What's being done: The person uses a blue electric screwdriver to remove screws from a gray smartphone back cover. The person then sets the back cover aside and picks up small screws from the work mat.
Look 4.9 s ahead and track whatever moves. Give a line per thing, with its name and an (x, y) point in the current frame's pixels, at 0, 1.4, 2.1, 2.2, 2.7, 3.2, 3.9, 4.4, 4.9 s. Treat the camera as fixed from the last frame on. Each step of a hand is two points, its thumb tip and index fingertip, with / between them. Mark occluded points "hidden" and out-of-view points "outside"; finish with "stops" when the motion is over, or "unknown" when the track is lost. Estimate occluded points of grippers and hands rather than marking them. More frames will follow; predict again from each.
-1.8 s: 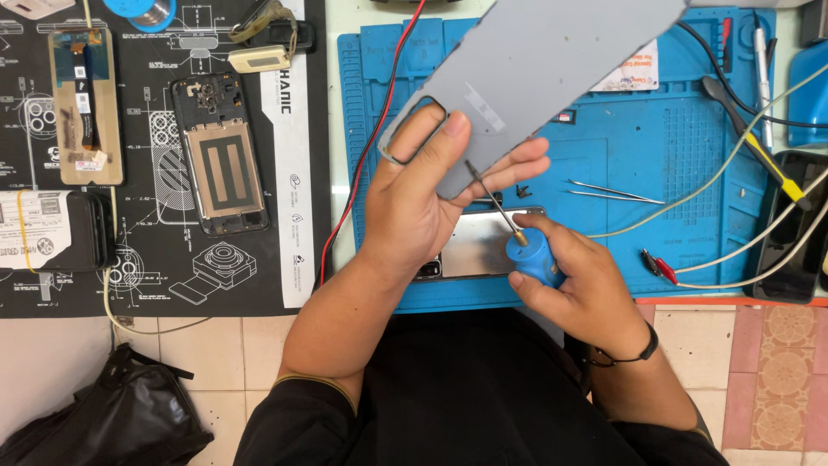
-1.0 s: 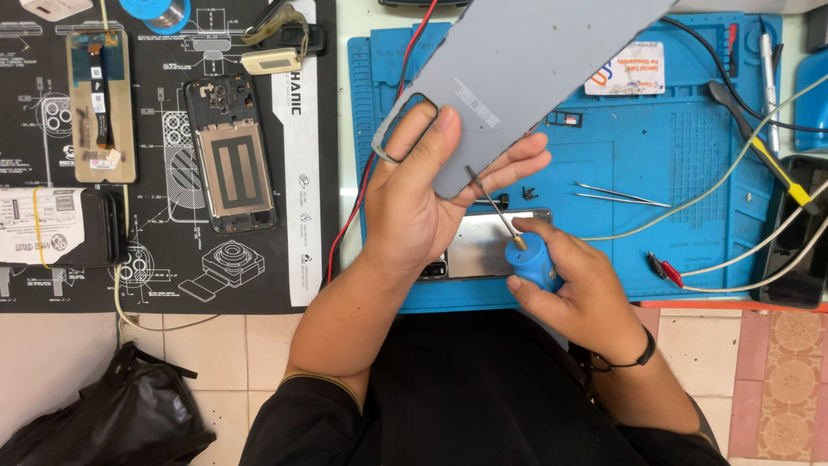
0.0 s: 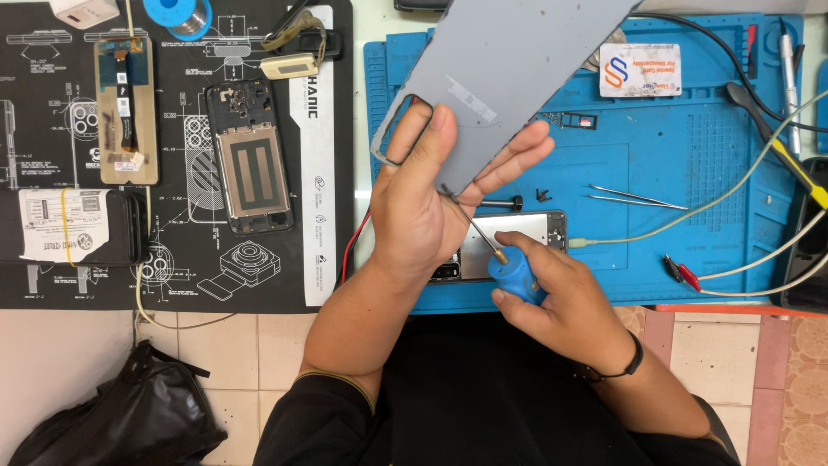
gray smartphone back cover: (505, 67) (504, 75) (508, 88) (483, 81) (439, 75) (431, 78) (438, 79) (439, 77) (431, 75)
blue electric screwdriver: (514, 273) (585, 293) (594, 210) (610, 199) (574, 259) (556, 260) (543, 266) (534, 269) (533, 268)
left hand: (437, 114)/(481, 120) (454, 119)/(506, 103) (531, 185)/(552, 169) (520, 162)/(551, 149) (469, 123)/(511, 108) (463, 113)/(511, 111) (469, 118)/(516, 111) (466, 120)/(515, 116) (458, 118)/(506, 109)
right hand: (498, 299)/(499, 236) (567, 321)/(553, 257) (559, 246)/(562, 173) (579, 243)/(591, 164) (553, 282)/(556, 219) (534, 280)/(541, 216) (522, 288)/(528, 226) (517, 292)/(522, 230) (513, 290)/(519, 229)

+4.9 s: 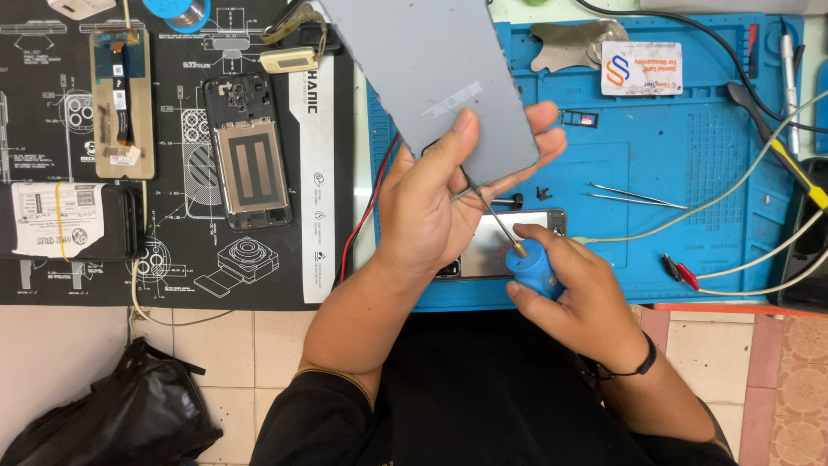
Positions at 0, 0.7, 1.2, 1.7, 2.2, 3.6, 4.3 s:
gray smartphone back cover: (433, 71) (427, 69) (427, 71) (428, 72) (428, 72) (413, 71) (409, 68)
blue electric screwdriver: (532, 267) (536, 263) (529, 266) (529, 267) (526, 268) (515, 272) (516, 272)
right hand: (512, 289)/(518, 227) (513, 285)/(522, 225) (509, 287)/(517, 225) (509, 287)/(518, 225) (505, 289)/(512, 229) (497, 296)/(501, 235) (496, 292)/(501, 232)

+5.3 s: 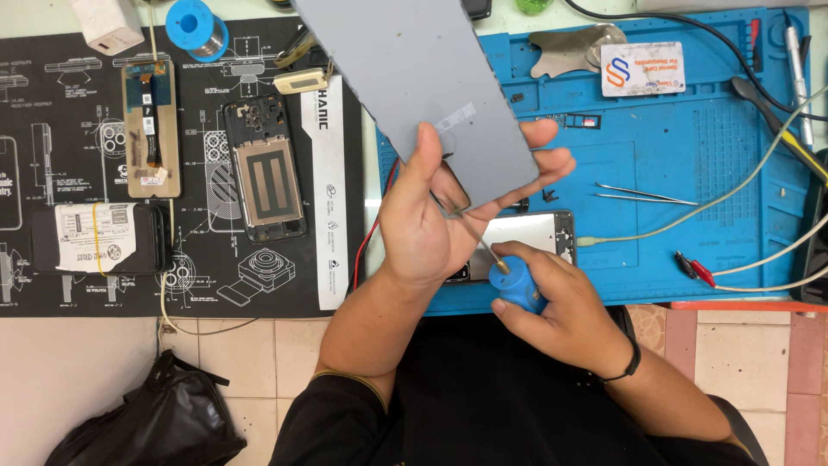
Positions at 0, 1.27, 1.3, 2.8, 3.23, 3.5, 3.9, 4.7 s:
gray smartphone back cover: (417, 88) (298, 179) (298, 179) (307, 176) (307, 176) (307, 176) (307, 176) (306, 155)
blue electric screwdriver: (515, 283) (557, 303) (560, 303) outside (758, 303) (730, 309) (719, 333) (656, 331)
left hand: (418, 126)/(515, 139) (330, 201)/(253, 165) (331, 203)/(248, 166) (383, 256)/(372, 247) (416, 173)/(424, 164) (451, 164)/(464, 159) (475, 135)/(497, 126) (325, 190)/(231, 118)
right hand: (498, 306)/(500, 246) (544, 317)/(523, 266) (547, 317)/(525, 274) (785, 302)/(774, 290) (718, 280)/(718, 277) (717, 281)/(710, 279) (718, 294)/(703, 293) (677, 287)/(644, 291)

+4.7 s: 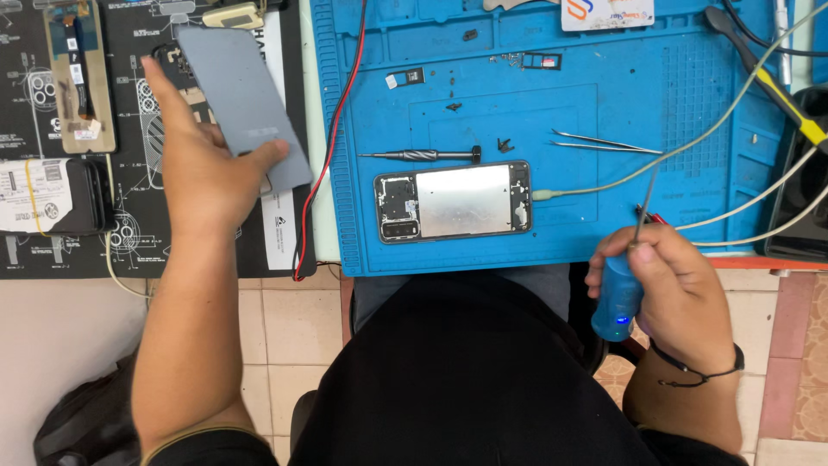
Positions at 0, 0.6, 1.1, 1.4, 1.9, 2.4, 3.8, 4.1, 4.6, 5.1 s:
gray smartphone back cover: (246, 106) (265, 84) (341, 97) (281, 104) (190, 128) (212, 128) (217, 133) (224, 135) (235, 133) (253, 134)
blue electric screwdriver: (620, 291) (515, 310) (499, 255) (499, 233) (489, 284) stops
left hand: (280, 149)/(170, 68) (312, 121)/(350, 75) (419, 167)/(461, 116) (309, 169)/(394, 84) (230, 180)/(311, 76) (252, 182)/(332, 79) (273, 195)/(362, 92) (275, 188)/(368, 92) (281, 188)/(374, 95) (295, 195)/(389, 103)
right hand: (642, 246)/(610, 251) (512, 324)/(488, 261) (486, 271)/(471, 198) (480, 259)/(463, 168) (482, 307)/(470, 240) (477, 305)/(466, 240) (471, 305)/(469, 241) (474, 298)/(472, 236) stops

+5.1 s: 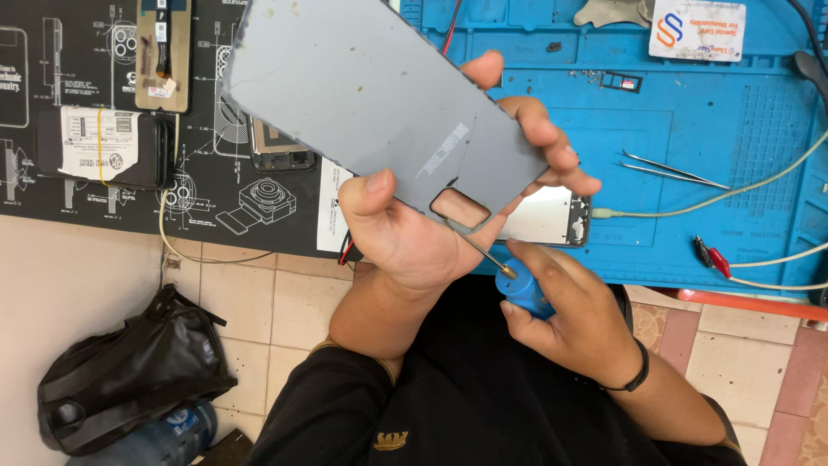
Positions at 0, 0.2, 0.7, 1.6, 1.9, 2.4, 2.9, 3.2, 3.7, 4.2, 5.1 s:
gray smartphone back cover: (386, 110) (383, 105) (372, 106) (361, 117) (365, 119) (359, 110) (394, 124) (422, 170) (372, 138) (377, 140) (391, 147)
blue electric screwdriver: (523, 289) (523, 289) (524, 292) (506, 298) (506, 299) (510, 297) (549, 301) (563, 266) (512, 303) (519, 295) (521, 288)
left hand: (372, 178)/(479, 100) (367, 174)/(473, 98) (360, 175)/(455, 89) (372, 205)/(436, 93) (375, 205)/(439, 100) (364, 193)/(428, 86) (422, 204)/(459, 91) (388, 216)/(466, 130) (315, 172)/(389, 85) (319, 164)/(411, 66) (346, 176)/(428, 94)
right hand: (505, 305)/(512, 244) (504, 306)/(513, 247) (506, 309)/(513, 247) (488, 316)/(497, 254) (488, 316)/(498, 253) (489, 314)/(499, 252) (546, 319)/(523, 250) (555, 279)/(536, 211) (499, 325)/(498, 259) (501, 315)/(508, 244) (501, 307)/(515, 238)

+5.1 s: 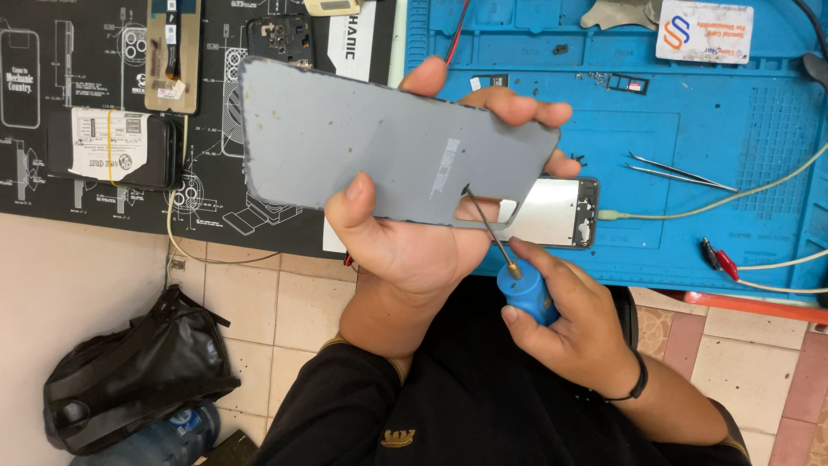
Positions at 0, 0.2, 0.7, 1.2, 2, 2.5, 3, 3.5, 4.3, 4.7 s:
gray smartphone back cover: (399, 148) (404, 151) (408, 153) (404, 155) (393, 158) (405, 162) (418, 171) (411, 172) (399, 168) (394, 167)
blue electric screwdriver: (527, 290) (526, 288) (517, 290) (520, 286) (516, 286) (515, 283) (515, 284) (514, 284) (507, 293) (518, 289)
left hand: (354, 176)/(436, 95) (359, 180)/(441, 105) (366, 179)/(444, 108) (359, 180)/(434, 106) (357, 188)/(427, 113) (363, 191)/(442, 121) (374, 204)/(455, 136) (369, 213)/(448, 136) (358, 214)/(435, 131) (350, 211)/(426, 128)
right hand: (506, 309)/(520, 239) (506, 309)/(519, 238) (498, 309)/(509, 240) (498, 305)/(511, 239) (494, 305)/(509, 237) (494, 300)/(510, 233) (493, 301)/(513, 237) (491, 300)/(512, 238) (487, 310)/(503, 247) (495, 306)/(514, 240)

